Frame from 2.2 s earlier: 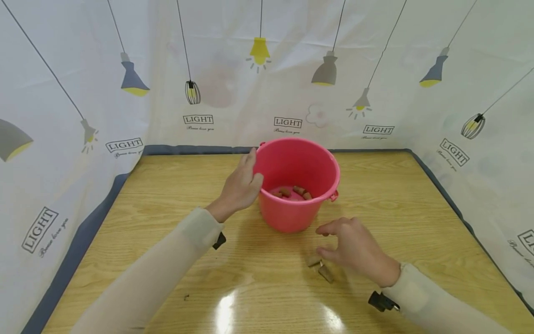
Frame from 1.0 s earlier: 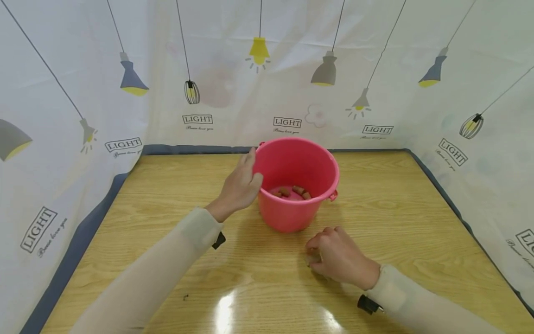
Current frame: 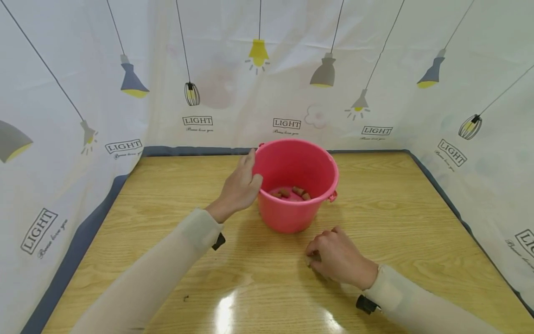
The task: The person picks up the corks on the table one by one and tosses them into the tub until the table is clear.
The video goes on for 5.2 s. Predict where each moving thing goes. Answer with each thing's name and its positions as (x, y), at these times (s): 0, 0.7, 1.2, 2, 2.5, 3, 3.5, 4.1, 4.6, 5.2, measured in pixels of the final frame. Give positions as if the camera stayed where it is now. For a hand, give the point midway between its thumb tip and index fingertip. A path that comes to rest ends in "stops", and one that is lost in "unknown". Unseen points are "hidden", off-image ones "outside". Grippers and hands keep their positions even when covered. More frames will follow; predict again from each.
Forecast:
small tan cork: (314, 260) (318, 244) (320, 237) (324, 219) (322, 207) (320, 194) (319, 182) (314, 176) (309, 180) (295, 198)
right hand: (309, 258) (309, 242) (311, 235) (317, 218) (319, 207) (318, 195) (316, 182) (311, 178) (306, 181) (310, 179)

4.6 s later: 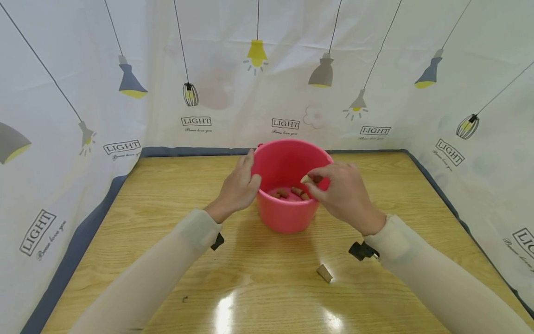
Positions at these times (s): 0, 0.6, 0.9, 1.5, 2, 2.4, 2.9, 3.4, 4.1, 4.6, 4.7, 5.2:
small tan cork: (307, 180) (294, 198) stops
right hand: (305, 181) (309, 179) (309, 183) (313, 192) (315, 201) (316, 207) (312, 218) (313, 226) (313, 241) (315, 252) (315, 256) (319, 263)

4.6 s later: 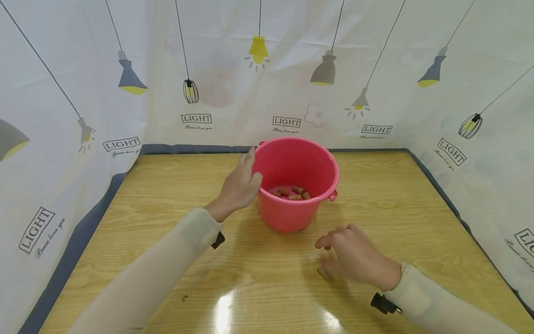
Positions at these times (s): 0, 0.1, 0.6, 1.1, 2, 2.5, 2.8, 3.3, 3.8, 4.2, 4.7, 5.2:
small tan cork: (325, 274) (325, 274) (325, 274) (324, 272) (321, 262) (321, 251) (321, 240) (324, 224) (323, 206) (322, 192) (318, 180) (314, 173)
right hand: (316, 251) (316, 255) (320, 263) (321, 265) (321, 259) (318, 247) (318, 238) (322, 224) (324, 207) (322, 195) (317, 184) (314, 175)

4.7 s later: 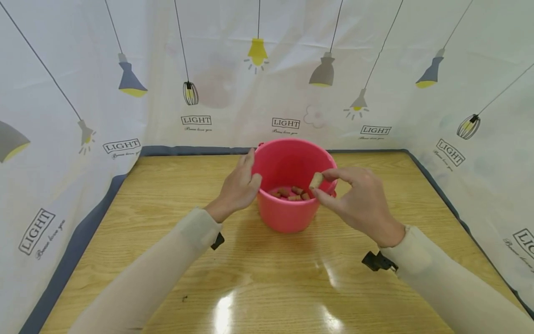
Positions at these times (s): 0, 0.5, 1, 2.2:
small tan cork: (316, 181) (312, 174) (306, 176) hidden
right hand: (316, 185) (313, 176) (307, 179) (313, 172)

